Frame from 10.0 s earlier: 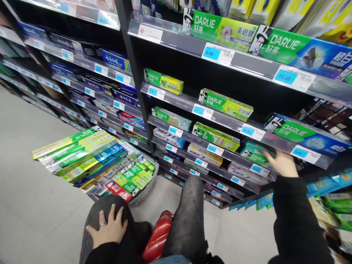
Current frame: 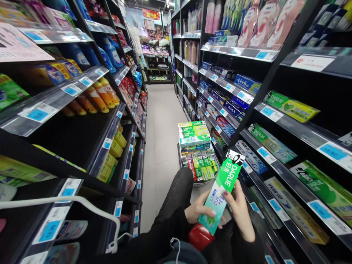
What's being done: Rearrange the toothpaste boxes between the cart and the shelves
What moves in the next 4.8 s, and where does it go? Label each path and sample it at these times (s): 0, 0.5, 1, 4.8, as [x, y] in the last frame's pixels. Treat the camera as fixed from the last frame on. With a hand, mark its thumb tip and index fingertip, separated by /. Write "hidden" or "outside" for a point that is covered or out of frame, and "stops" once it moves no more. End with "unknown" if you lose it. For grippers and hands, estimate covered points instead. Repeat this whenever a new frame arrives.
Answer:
teal-green Darlie toothpaste box: [221, 192] [237, 222] [209, 199] [202, 136]
left hand: [217, 217]/[224, 193] [238, 247]/[231, 207] [198, 191]/[221, 189] [219, 128]/[209, 127]
right hand: [224, 190]/[225, 181] [233, 211]/[239, 209] [243, 223]/[245, 219] [242, 223]/[243, 217]

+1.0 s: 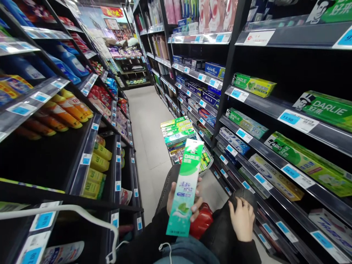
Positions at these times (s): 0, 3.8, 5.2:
teal-green Darlie toothpaste box: [185, 188] [181, 131] [183, 134]
left hand: [177, 183]/[201, 176] [198, 120]/[188, 121] [223, 226]/[226, 225]
right hand: [232, 201]/[235, 198] [234, 202]/[235, 197] outside

